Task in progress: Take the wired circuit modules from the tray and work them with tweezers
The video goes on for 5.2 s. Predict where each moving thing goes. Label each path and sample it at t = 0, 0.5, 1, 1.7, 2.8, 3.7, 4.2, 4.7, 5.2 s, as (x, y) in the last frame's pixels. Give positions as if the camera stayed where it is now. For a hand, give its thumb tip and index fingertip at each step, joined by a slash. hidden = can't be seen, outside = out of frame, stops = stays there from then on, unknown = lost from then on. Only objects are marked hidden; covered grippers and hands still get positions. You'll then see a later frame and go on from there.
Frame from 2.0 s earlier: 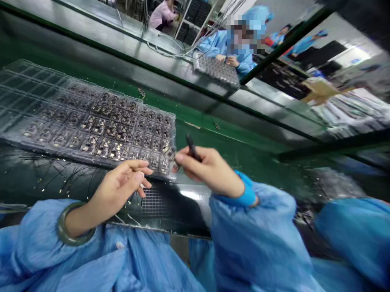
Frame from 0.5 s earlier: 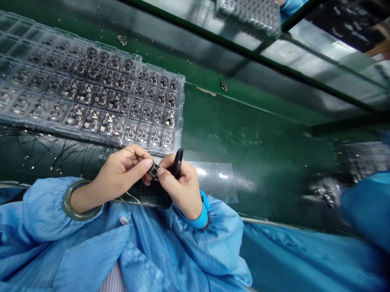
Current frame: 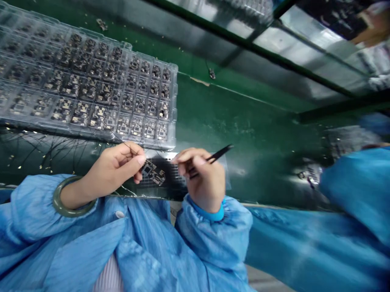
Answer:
black tweezers: (210, 160) (222, 178) (214, 176) (215, 177) (232, 181) (198, 170) (191, 206) (176, 170) (179, 178)
wired circuit module: (154, 172) (164, 200) (162, 199) (163, 199) (166, 182) (159, 165) (159, 165) (156, 164) (157, 173)
clear sheet of black pads: (177, 170) (177, 170) (177, 170) (177, 170) (185, 167) stops
left hand: (148, 158)/(144, 163) (161, 190)/(162, 195) (160, 188)/(159, 192) (161, 188)/(158, 193) (161, 168)/(162, 174) (158, 156)/(158, 160) (156, 156)/(156, 161) (153, 154)/(152, 157) (155, 165)/(154, 163)
right hand: (190, 154)/(177, 161) (202, 170)/(204, 170) (192, 170)/(196, 172) (192, 170)/(194, 171) (230, 174)/(224, 169) (182, 159)/(185, 153) (158, 175)/(165, 169) (163, 168)/(161, 168) (163, 175)/(162, 183)

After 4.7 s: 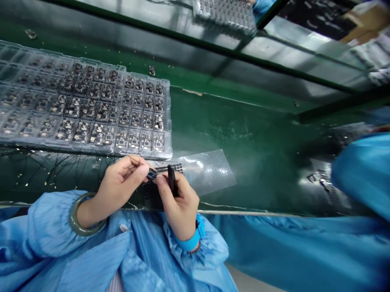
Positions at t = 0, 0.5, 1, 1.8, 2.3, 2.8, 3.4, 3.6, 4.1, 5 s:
black tweezers: (172, 180) (175, 188) (167, 187) (132, 75) (122, 44) (132, 31) (158, 148) (158, 161) (164, 170) (222, 179)
wired circuit module: (152, 174) (153, 184) (142, 184) hidden hidden hidden hidden hidden hidden hidden
wired circuit module: (152, 71) (152, 71) (152, 71) (152, 71) (152, 71) (100, 3) (144, 160) (145, 171) (145, 173) (150, 180)
left hand: (149, 165)/(148, 168) (151, 176)/(150, 174) (134, 175)/(136, 177) (31, 182)/(56, 196) (54, 167)/(70, 186) unknown
right hand: (160, 178)/(158, 179) (159, 185)/(158, 193) (144, 187)/(141, 187) (48, 131)/(62, 137) (114, 48)/(125, 56) (129, 41)/(134, 48) (144, 154)/(148, 166) (146, 166)/(149, 177) (148, 170)/(147, 178) (217, 167)/(195, 173)

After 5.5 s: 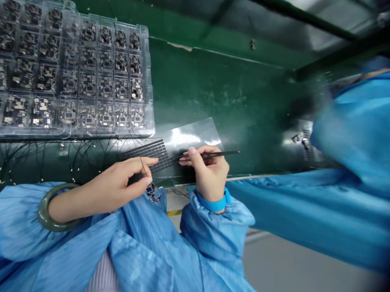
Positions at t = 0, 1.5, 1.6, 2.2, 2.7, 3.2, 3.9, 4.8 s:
black tweezers: (210, 155) (209, 150) (210, 150) (212, 152) (210, 152) (221, 161) (178, 148) (179, 181)
wired circuit module: (152, 192) (153, 186) (153, 187) (153, 185) (152, 185) (150, 184) (132, 152) (127, 152)
left hand: (150, 179)/(148, 184) (149, 174)/(150, 179) (149, 174)/(149, 178) (150, 172)/(150, 177) (149, 172)/(150, 178) (148, 171)/(146, 177) (133, 147)/(133, 151) (133, 147)/(131, 151)
right hand: (190, 149)/(196, 151) (188, 145)/(195, 150) (189, 145)/(196, 150) (189, 145)/(197, 151) (197, 144)/(200, 150) (235, 151)/(218, 155) (167, 135)/(172, 143) (142, 158)/(152, 160)

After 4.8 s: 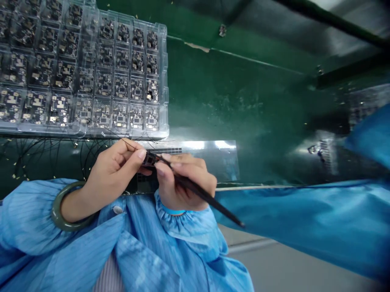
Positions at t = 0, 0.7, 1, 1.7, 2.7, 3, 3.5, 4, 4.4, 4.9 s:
black tweezers: (201, 193) (182, 167) (172, 193) (196, 210) (244, 31) (207, 72) (199, 122) (167, 162) (206, 132) (136, 82)
wired circuit module: (151, 161) (148, 161) (145, 172) (160, 180) (255, 13) hidden hidden hidden hidden hidden
left hand: (147, 151)/(145, 155) (146, 151)/(145, 154) (145, 157)/(137, 164) (150, 178)/(156, 178) (156, 170)/(151, 176) (158, 177)/(155, 184) (133, 170)/(138, 179) (63, 113)/(62, 103) (132, 150)/(136, 145) (89, 139)/(94, 127)
right hand: (159, 164)/(171, 168) (162, 158)/(160, 160) (154, 169)/(154, 172) (166, 178)/(166, 178) (248, 11)/(253, 19) (191, 80)/(194, 84) (177, 124)/(171, 111) (161, 168)/(159, 158) (180, 130)/(182, 115) (125, 84)/(127, 80)

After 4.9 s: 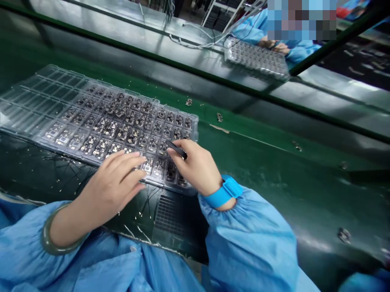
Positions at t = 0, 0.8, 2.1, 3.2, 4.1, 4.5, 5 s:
black tweezers: (177, 150) (175, 147) (196, 140) (226, 152) (214, 165) (215, 170) (208, 173)
clear plastic tray partly filled with modules: (85, 115) (85, 115) (113, 125) (139, 127) (143, 129) (145, 131) (147, 130)
left hand: (140, 183)/(146, 176) (124, 170)/(127, 165) (145, 179)/(153, 166) (132, 175)/(138, 168) (124, 168)/(130, 163) (118, 162)/(121, 157) (115, 160)/(117, 157)
right hand: (170, 150)/(171, 146) (166, 145)/(164, 146) (175, 141)/(182, 139) (206, 151)/(208, 146) (197, 159)/(199, 165) (199, 165)/(201, 177) (194, 169)/(198, 185)

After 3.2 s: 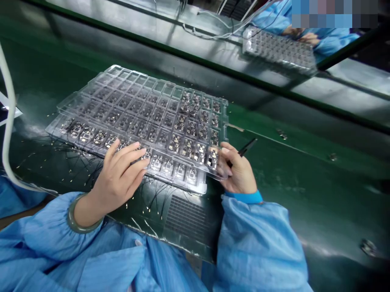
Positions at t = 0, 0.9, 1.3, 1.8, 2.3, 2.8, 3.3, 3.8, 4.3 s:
black tweezers: (243, 151) (228, 165) (229, 170) (221, 172) (220, 170) stops
clear plastic tray partly filled with modules: (149, 122) (154, 124) (157, 126) stops
left hand: (141, 170)/(148, 163) (133, 163)/(140, 158) (127, 156)/(131, 151) (125, 154)/(127, 151) (125, 160)/(122, 157) (121, 161)/(118, 165) (119, 164)/(115, 169) (115, 165)/(112, 166) (119, 162)/(119, 162)
right hand: (220, 149)/(222, 144) (209, 157)/(211, 163) (212, 164)/(212, 176) (206, 167)/(208, 184) (208, 164)/(207, 182) stops

